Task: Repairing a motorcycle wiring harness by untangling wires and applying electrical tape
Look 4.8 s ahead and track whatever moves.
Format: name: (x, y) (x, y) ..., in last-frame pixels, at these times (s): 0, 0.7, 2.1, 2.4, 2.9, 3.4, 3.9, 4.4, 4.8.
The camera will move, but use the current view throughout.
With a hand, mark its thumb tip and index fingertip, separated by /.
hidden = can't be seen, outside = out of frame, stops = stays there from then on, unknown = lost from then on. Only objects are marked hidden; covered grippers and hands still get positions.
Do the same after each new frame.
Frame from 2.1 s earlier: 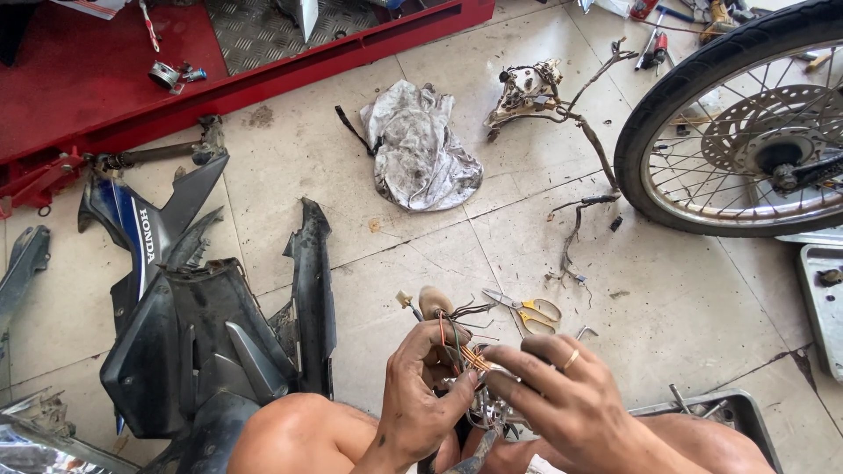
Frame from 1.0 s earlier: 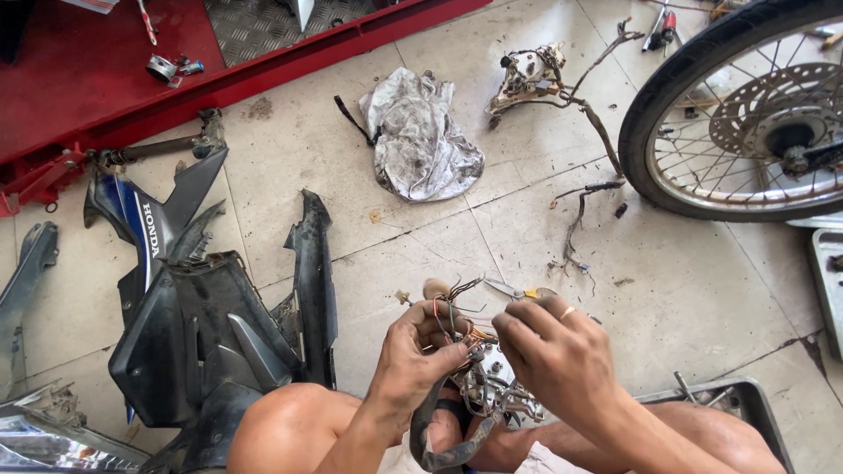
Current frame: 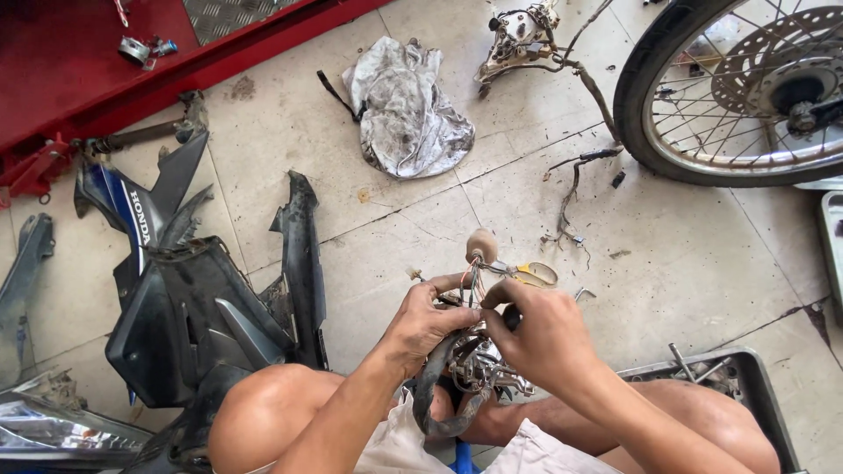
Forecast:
black electrical tape roll: (510, 316) hidden hidden hidden (538, 298) (531, 307) (525, 315) (569, 304) (545, 296)
left hand: (483, 321)/(476, 282) (462, 311)/(461, 288) (476, 306)/(464, 290) (475, 305)/(465, 290) (470, 313)/(462, 288) (466, 313)/(460, 285) (463, 315)/(460, 281) (470, 323)/(477, 288) (465, 321)/(478, 285)
right hand: (492, 315)/(492, 309) (488, 309)/(483, 307) (486, 309)/(487, 314) (485, 308)/(487, 312) (498, 297)/(495, 284) (516, 284)/(513, 270) (494, 317)/(500, 307) (528, 313)/(524, 272) (510, 293)/(500, 288)

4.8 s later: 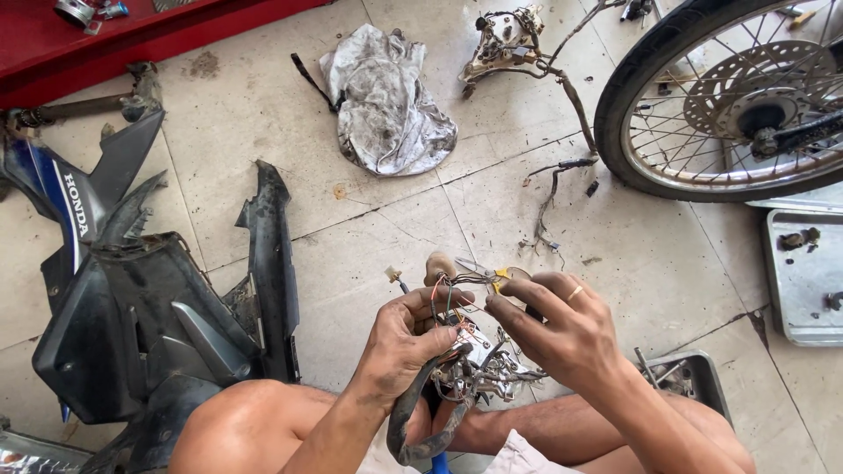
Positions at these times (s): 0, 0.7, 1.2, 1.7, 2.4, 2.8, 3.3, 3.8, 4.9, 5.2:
black electrical tape roll: (536, 313) (551, 311) (534, 318) hidden hidden hidden hidden hidden (517, 356) (537, 343)
left hand: (453, 338)/(467, 300) (452, 342)/(465, 296) (462, 342)/(467, 298) (466, 350)/(469, 306) (462, 345)/(457, 322) (463, 338)/(458, 306) (465, 342)/(459, 313) (465, 340)/(457, 314) (464, 345)/(455, 308) (463, 343)/(454, 304)
right hand: (500, 308)/(490, 303) (502, 308)/(511, 294) (491, 324)/(491, 312) (497, 327)/(489, 315) (497, 316)/(502, 306) (486, 340)/(488, 331) (483, 340)/(484, 340) (482, 336)/(485, 342) (478, 341)/(481, 335) (498, 329)/(493, 318)

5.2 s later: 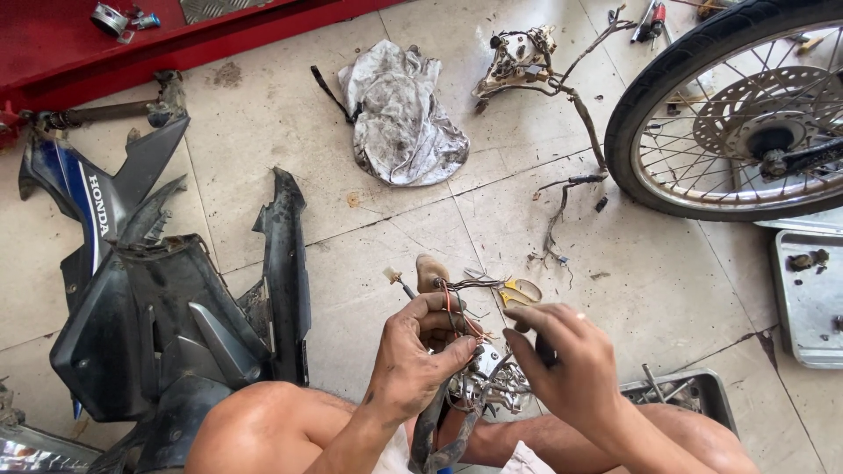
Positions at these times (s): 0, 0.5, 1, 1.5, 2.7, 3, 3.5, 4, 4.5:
right hand: (507, 334)/(502, 324) (489, 337)/(491, 354) (493, 341)/(488, 333) (504, 343)/(487, 336) (506, 335)/(507, 376) (506, 343)/(491, 336) (509, 326)/(499, 368) (495, 344)/(489, 331) (489, 352)/(491, 318)

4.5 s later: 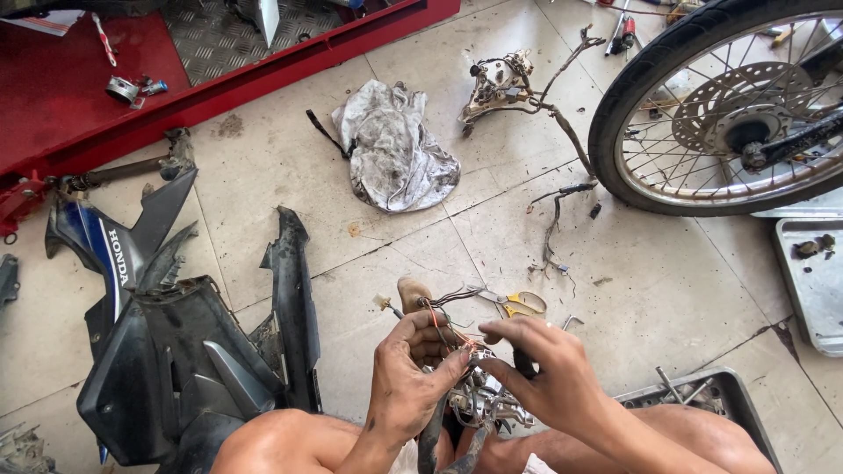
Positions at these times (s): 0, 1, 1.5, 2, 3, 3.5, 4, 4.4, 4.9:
wiring harness with chrome assembly: (469, 375) (475, 385) (475, 378) (463, 376) (463, 396) (468, 393) (469, 397) (475, 398) (476, 393)
black electrical tape roll: (524, 361) (523, 354) (524, 352) (497, 362) (488, 365) (491, 358) (480, 359) (480, 356) (478, 351)
left hand: (467, 359)/(451, 322) (476, 375)/(466, 327) (473, 371)/(461, 319) (460, 359)/(426, 311) (467, 383)/(455, 322) (463, 367)/(464, 322) (469, 369)/(468, 340) stops
right hand: (483, 365)/(482, 332) (492, 365)/(482, 363) (493, 354)/(480, 344) (496, 389)/(488, 332) (499, 403)/(512, 364) (501, 396)/(522, 362) (507, 384)/(505, 352) (516, 377)/(512, 358) (511, 366)/(509, 345)

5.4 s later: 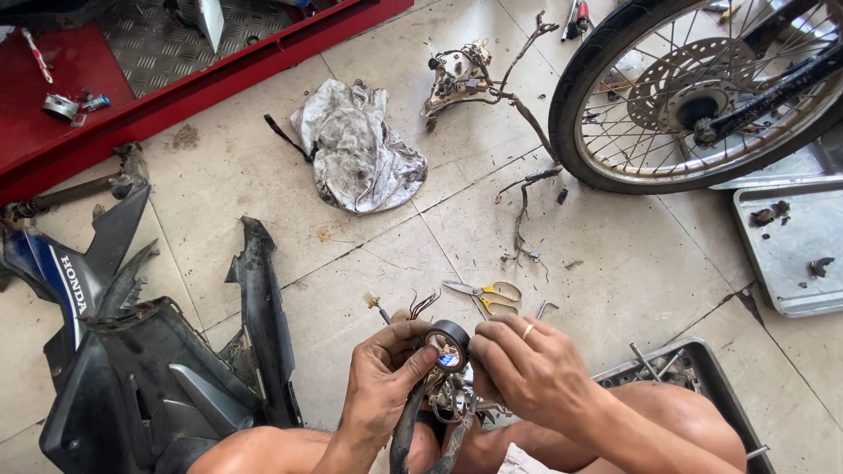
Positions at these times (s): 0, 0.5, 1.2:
black electrical tape roll: (448, 346) (459, 365) (480, 362)
left hand: (437, 357)/(435, 332) (443, 370)/(446, 340) (428, 375)/(421, 329)
right hand: (465, 364)/(470, 340) (460, 402)/(448, 337) (486, 394)/(452, 340)

